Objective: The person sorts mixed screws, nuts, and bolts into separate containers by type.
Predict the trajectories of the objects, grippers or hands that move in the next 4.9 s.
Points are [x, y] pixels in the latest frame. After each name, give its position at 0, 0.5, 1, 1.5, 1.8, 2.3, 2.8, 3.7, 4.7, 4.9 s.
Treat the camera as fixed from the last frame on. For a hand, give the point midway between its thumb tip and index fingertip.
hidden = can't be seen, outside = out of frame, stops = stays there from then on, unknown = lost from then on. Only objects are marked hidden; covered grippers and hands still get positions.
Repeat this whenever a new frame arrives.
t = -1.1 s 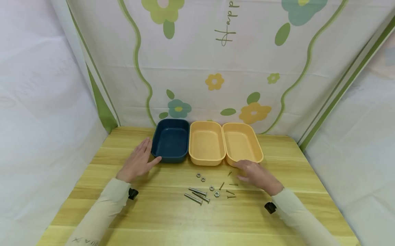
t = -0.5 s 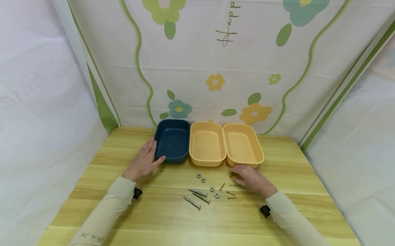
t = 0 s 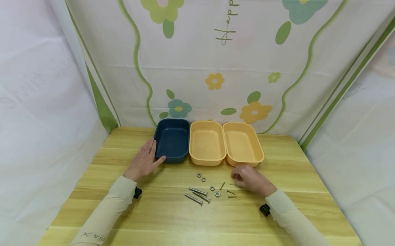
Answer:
small brass screw: [233, 176] [235, 174] [228, 165] [207, 155] [193, 150] hidden hidden [179, 142] stops
right hand: [234, 180] [236, 177] [230, 167] [209, 157] [195, 152] [180, 146] [181, 139] [216, 155] [235, 183] [236, 185]

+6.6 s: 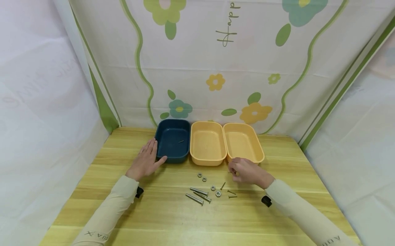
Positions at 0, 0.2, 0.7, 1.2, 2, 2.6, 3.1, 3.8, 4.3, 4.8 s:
small brass screw: [232, 173] [228, 169] [213, 159] [199, 150] [182, 145] [175, 141] stops
right hand: [235, 175] [231, 171] [217, 160] [202, 152] [181, 147] [187, 140] [206, 144] [224, 170] [224, 184] [223, 187]

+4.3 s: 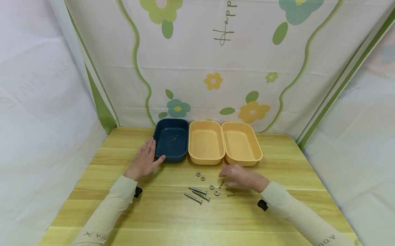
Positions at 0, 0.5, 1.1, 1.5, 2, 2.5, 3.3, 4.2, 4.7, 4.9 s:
small brass screw: [222, 184] [222, 184] [222, 181] [225, 172] [216, 160] [199, 149] [179, 142] [172, 143] stops
right hand: [223, 183] [221, 186] [226, 184] [228, 174] [222, 163] [203, 151] [181, 145] [196, 139] [215, 147] [222, 155]

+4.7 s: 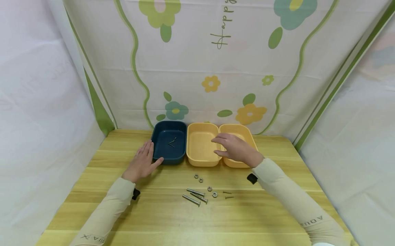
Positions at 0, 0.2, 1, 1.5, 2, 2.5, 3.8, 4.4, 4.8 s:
small brass screw: [227, 193] [227, 193] [227, 193] [226, 190] [228, 183] [228, 173] [198, 150] [179, 146] [175, 146]
right hand: [213, 148] [219, 156] [226, 190] [226, 192] [230, 186] [230, 177] [200, 152] [181, 148] [175, 147]

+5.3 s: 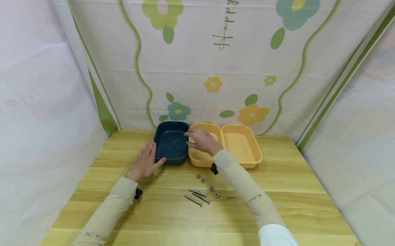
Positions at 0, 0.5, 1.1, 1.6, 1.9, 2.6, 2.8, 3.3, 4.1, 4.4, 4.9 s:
small brass screw: [231, 198] [231, 198] [231, 198] [231, 198] [231, 198] [229, 194] [226, 187] [219, 174] [197, 159] [187, 152] [175, 147]
right hand: [185, 140] [208, 149] [227, 177] [232, 191] [232, 198] [231, 195] [229, 189] [221, 177] [198, 162] [188, 155] [174, 148]

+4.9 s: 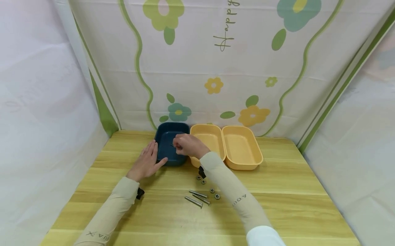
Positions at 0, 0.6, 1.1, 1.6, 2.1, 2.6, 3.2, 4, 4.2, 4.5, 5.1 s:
small brass screw: [176, 148] [163, 157] stops
right hand: [175, 149] [184, 141] [207, 144] [219, 149] stops

